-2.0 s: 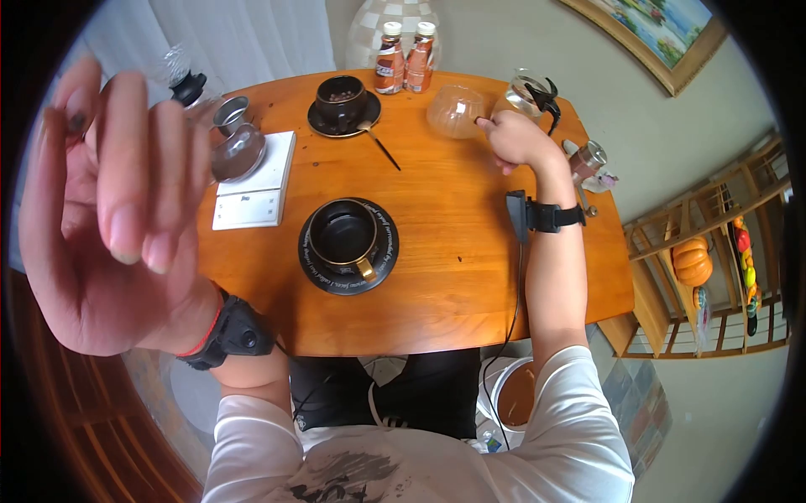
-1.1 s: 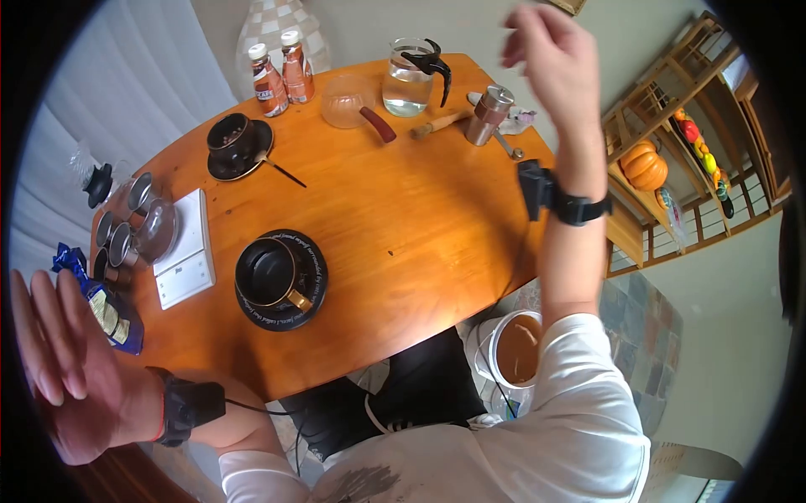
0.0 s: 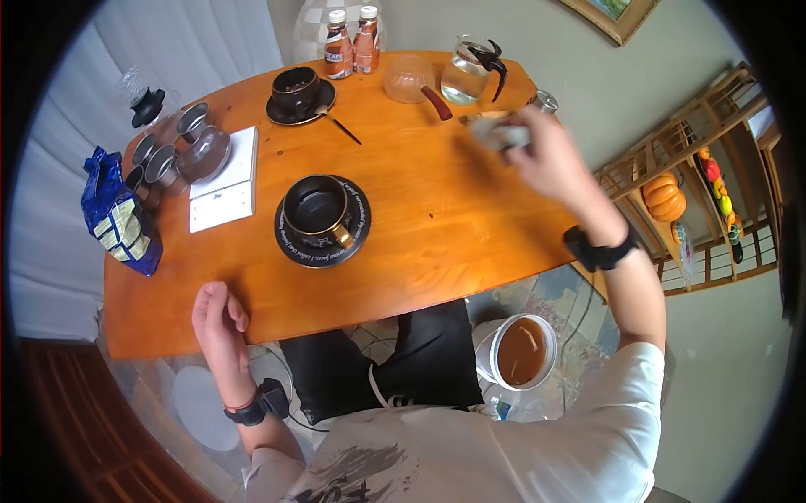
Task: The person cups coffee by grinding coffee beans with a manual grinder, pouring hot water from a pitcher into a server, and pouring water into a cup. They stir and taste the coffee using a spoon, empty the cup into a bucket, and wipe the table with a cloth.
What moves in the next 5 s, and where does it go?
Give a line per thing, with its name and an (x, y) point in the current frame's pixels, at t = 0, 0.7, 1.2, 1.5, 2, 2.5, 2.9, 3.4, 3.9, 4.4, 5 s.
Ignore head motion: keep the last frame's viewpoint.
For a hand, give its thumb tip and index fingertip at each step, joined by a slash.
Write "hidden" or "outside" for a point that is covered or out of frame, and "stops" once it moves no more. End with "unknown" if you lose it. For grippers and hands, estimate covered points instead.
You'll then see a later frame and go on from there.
black cup with gold handle and white pattern: (316, 210) (316, 210) (316, 210) (316, 210) (316, 210) (316, 210) (316, 210) (316, 210) (316, 210) (310, 200) (325, 74)
gold spoon with black handle: (339, 124) (339, 124) (339, 124) (339, 124) (339, 124) (339, 124) (339, 124) (339, 124) (338, 119) (340, 89) (364, 52)
gray cloth: (499, 133) (347, 152) (362, 161) (435, 191) (592, 176) (563, 127) (558, 133) stops
left hand: (216, 283)/(223, 287) (218, 285)/(224, 293) (172, 272)/(181, 275) (155, 260)/(165, 268) (171, 269)/(182, 272) (207, 250)/(219, 253) (223, 258)/(235, 259) (324, 264)/(340, 246) (325, 245)/(335, 248) (293, 224)/(300, 245) (299, 92)/(300, 113)
right hand: (515, 145)/(512, 132) (364, 175)/(346, 149) (385, 175)/(365, 159) (458, 214)/(440, 192) (601, 188)/(593, 177) (565, 127)/(564, 116) (582, 138)/(586, 144) (450, 149)/(451, 161) (348, 135)/(363, 128) (361, 99)/(373, 114) (414, 60)/(418, 65)

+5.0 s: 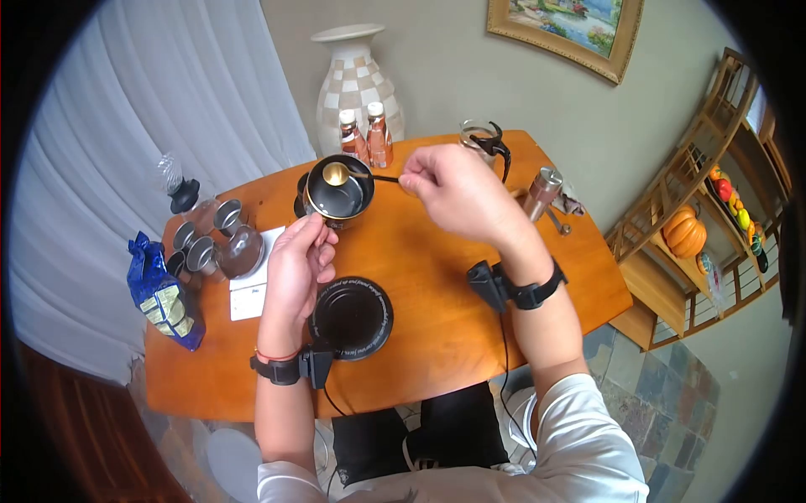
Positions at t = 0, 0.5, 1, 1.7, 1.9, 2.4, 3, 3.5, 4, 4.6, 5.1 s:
black cup with gold handle and white pattern: (339, 189) (347, 208) (382, 235) (373, 227) (368, 225) (373, 231) (371, 231) (369, 232) (370, 230) (379, 235) (385, 249)
gold spoon with black handle: (365, 176) (353, 197) (376, 233) (375, 221) (369, 220) (374, 211) (372, 221) (378, 228) (376, 232) (371, 212) (377, 215)
left hand: (315, 216)/(318, 236) (326, 241)/(333, 262) (355, 262)/(369, 269) (343, 261)/(358, 274) (339, 259)/(355, 271) (335, 261)/(356, 278) (332, 264)/(349, 276) (332, 262)/(350, 273) (337, 258)/(343, 277) (346, 257)/(347, 281) (358, 254)/(357, 278)
right hand: (410, 179)/(415, 181) (388, 191)/(393, 191) (382, 212)/(379, 212) (389, 188)/(386, 197) (387, 178)/(382, 190) (388, 173)/(380, 177) (384, 186)/(382, 186) (381, 200)/(382, 199) (381, 197)/(381, 197) (373, 192)/(370, 193) (380, 219)/(376, 222)

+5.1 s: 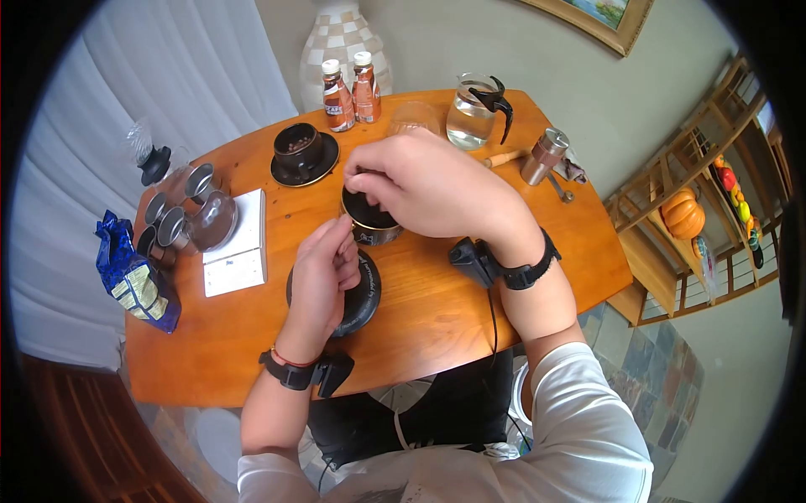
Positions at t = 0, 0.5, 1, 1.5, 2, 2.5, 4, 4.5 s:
black cup with gold handle and white pattern: (371, 211) (370, 209) (363, 197) (345, 186) stops
gold spoon with black handle: (364, 170) (371, 174) (378, 178) (353, 192) stops
left hand: (341, 217)/(339, 246) (338, 217)/(336, 245) (322, 212)/(324, 244) (309, 209)/(315, 241) stops
right hand: (367, 175)/(363, 179) (379, 178)/(380, 185) (386, 163)/(395, 167) (386, 191)/(388, 180) outside outside outside (385, 242)/(379, 212)

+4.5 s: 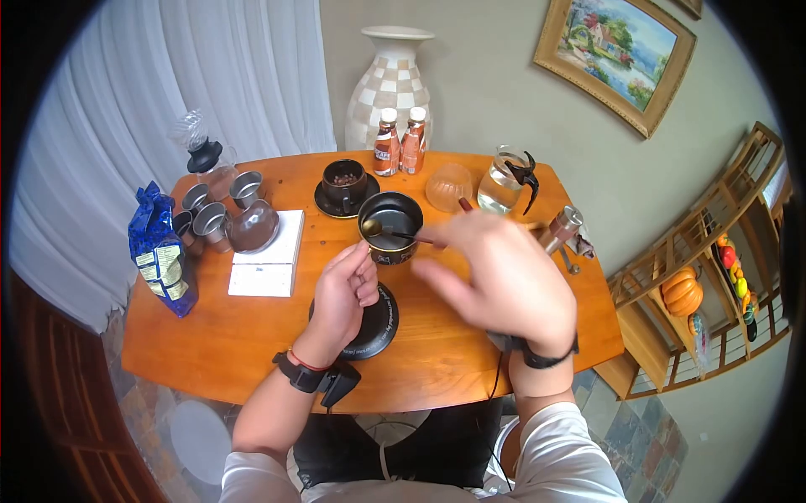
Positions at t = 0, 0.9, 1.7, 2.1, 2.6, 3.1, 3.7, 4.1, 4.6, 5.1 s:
black cup with gold handle and white pattern: (390, 226) (396, 227) (394, 228) (393, 229) (396, 231) (398, 232) (395, 232) (400, 235) (404, 245) (410, 236)
gold spoon with black handle: (397, 234) (397, 213) (403, 209) (413, 228) (416, 225) (404, 212) (397, 216) (415, 231) (408, 228) (426, 216)
right hand: (429, 280)/(427, 256) (422, 208)/(434, 207) (424, 194)/(440, 198) (419, 208)/(434, 212) (409, 206)/(418, 207) (412, 202)/(417, 201) (407, 206)/(409, 205) (414, 214)/(421, 218) (406, 203)/(414, 208) (417, 194)/(431, 198)

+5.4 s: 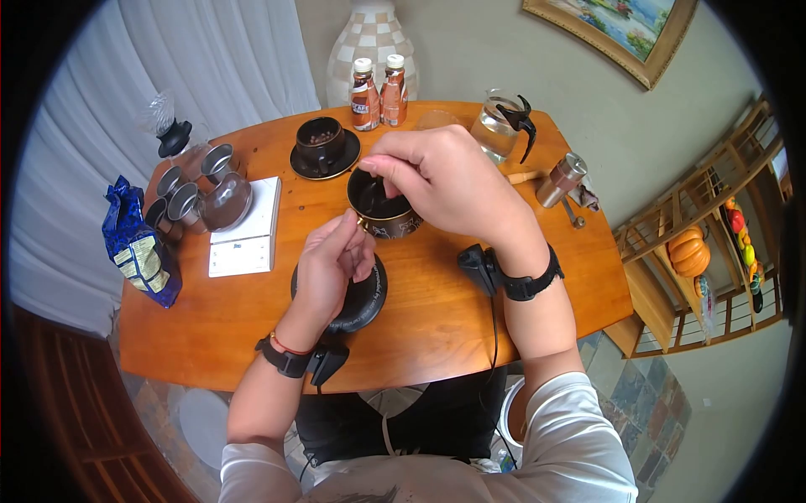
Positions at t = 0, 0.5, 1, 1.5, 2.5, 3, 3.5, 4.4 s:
gold spoon with black handle: (375, 186) (384, 177) (398, 178) (395, 165) (392, 177) (394, 177) (396, 178) (381, 190)
right hand: (371, 164)/(385, 170) (380, 148)/(396, 154) (377, 176)/(396, 181) (378, 166)/(390, 173) (388, 173)/(390, 180) (393, 173)/(395, 180) (395, 172)/(404, 177) (392, 172)/(394, 171)

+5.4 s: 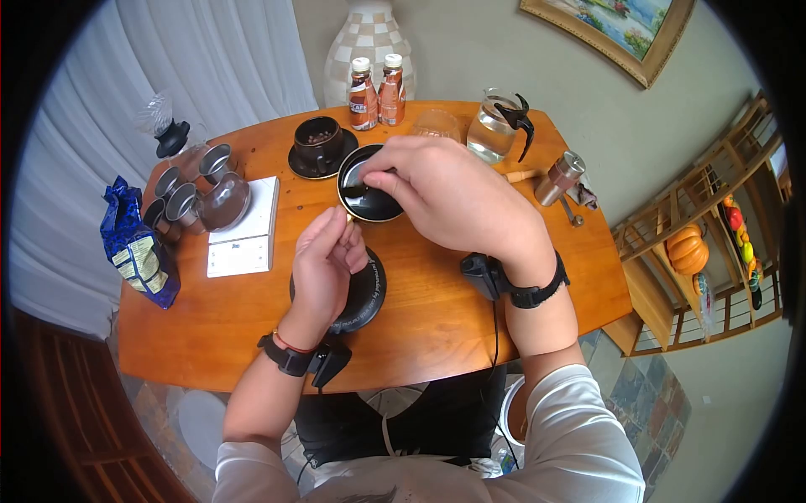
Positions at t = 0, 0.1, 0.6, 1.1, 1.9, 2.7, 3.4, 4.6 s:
black cup with gold handle and white pattern: (373, 184) (373, 183) (384, 195) (393, 204) (385, 192) (386, 196) (388, 196) (361, 177)
gold spoon with black handle: (364, 186) (370, 198) (375, 183) (403, 176) (377, 175) (398, 192) (394, 171) (359, 168)
left hand: (335, 206)/(339, 236) (335, 205)/(340, 233) (346, 205)/(355, 237) (358, 209)/(362, 244) (351, 211)/(356, 239) (349, 210)/(351, 240) (351, 210)/(352, 240) (326, 207)/(330, 233)
right hand: (383, 175)/(380, 174) (389, 183)/(386, 183) (396, 168)/(394, 169) (409, 172)/(417, 174) (394, 167)/(395, 170) (410, 175)/(412, 179) (406, 159)/(409, 163) (390, 171)/(381, 167)

